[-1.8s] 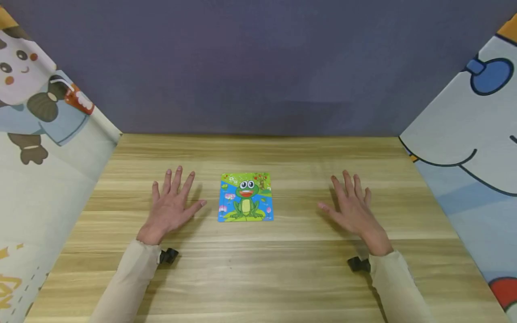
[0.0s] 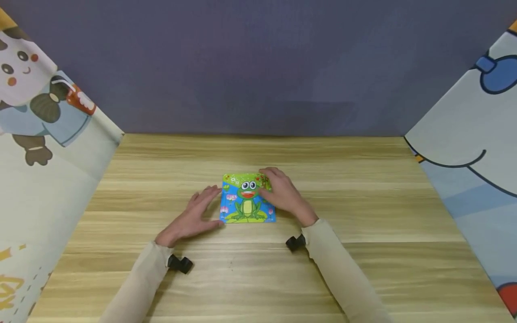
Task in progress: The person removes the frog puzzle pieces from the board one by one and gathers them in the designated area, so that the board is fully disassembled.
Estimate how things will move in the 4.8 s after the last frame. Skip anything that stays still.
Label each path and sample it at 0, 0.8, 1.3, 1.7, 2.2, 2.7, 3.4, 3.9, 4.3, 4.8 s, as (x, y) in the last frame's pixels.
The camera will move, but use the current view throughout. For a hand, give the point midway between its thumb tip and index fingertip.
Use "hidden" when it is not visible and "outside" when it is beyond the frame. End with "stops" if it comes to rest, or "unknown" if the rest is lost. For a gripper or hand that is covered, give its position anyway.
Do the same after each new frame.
right hand: (260, 180) (242, 182) (237, 184) (237, 185) (235, 184) (231, 183) (227, 184) stops

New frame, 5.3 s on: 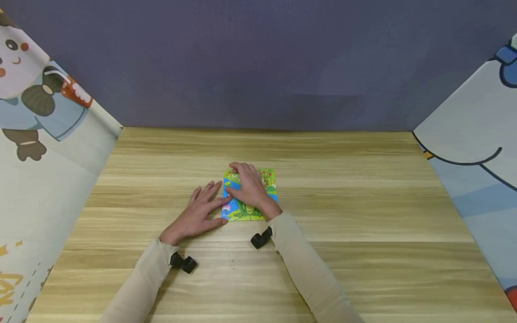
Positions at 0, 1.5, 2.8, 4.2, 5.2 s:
green and blue corner puzzle piece with white flowers: (232, 179) (232, 178) (274, 169) (300, 168) hidden
right hand: (229, 177) (235, 176) (281, 164) (307, 162) (297, 161)

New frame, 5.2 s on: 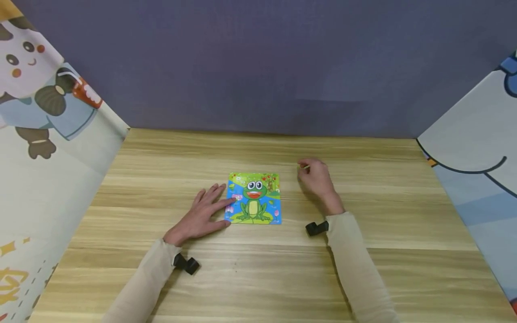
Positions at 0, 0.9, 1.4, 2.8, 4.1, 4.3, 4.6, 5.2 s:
puzzle piece with frog eyes: (255, 183) (255, 183) (253, 183) (254, 182) (289, 171) (301, 170) (319, 171) (327, 172)
left hand: (233, 212) (248, 210) stops
right hand: (302, 165) (250, 181) (246, 185) (255, 179) (297, 165) (309, 163) (328, 163) (338, 165)

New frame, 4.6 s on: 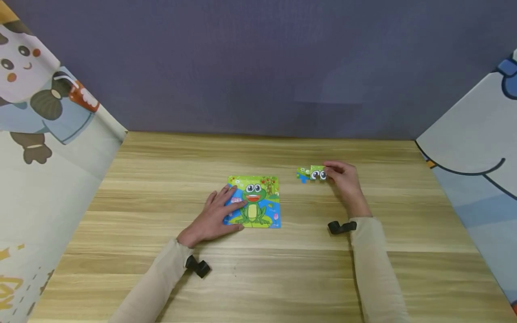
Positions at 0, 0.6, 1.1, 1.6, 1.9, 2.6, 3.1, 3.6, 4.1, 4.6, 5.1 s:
right hand: (327, 165) (337, 167) (336, 168) (336, 168) (335, 165) (278, 176) (264, 188) (262, 193) (262, 192) (269, 182) (268, 182)

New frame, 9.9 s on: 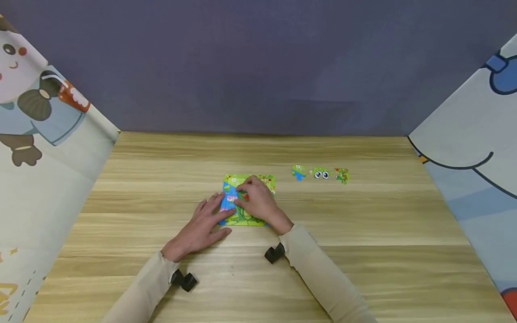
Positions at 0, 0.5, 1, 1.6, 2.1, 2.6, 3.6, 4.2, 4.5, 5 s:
blue puzzle piece with pink lotus: (232, 198) (233, 196) (232, 198) (233, 196) (254, 190) (279, 190) (299, 190) stops
left hand: (233, 222) (234, 223) (233, 222) (233, 222) (233, 223) (233, 223) (233, 223) (234, 223) (236, 222) (252, 225)
right hand: (236, 197) (236, 197) (237, 194) (240, 190) (261, 184) (288, 184) (307, 184) (308, 182) (298, 179) (259, 187)

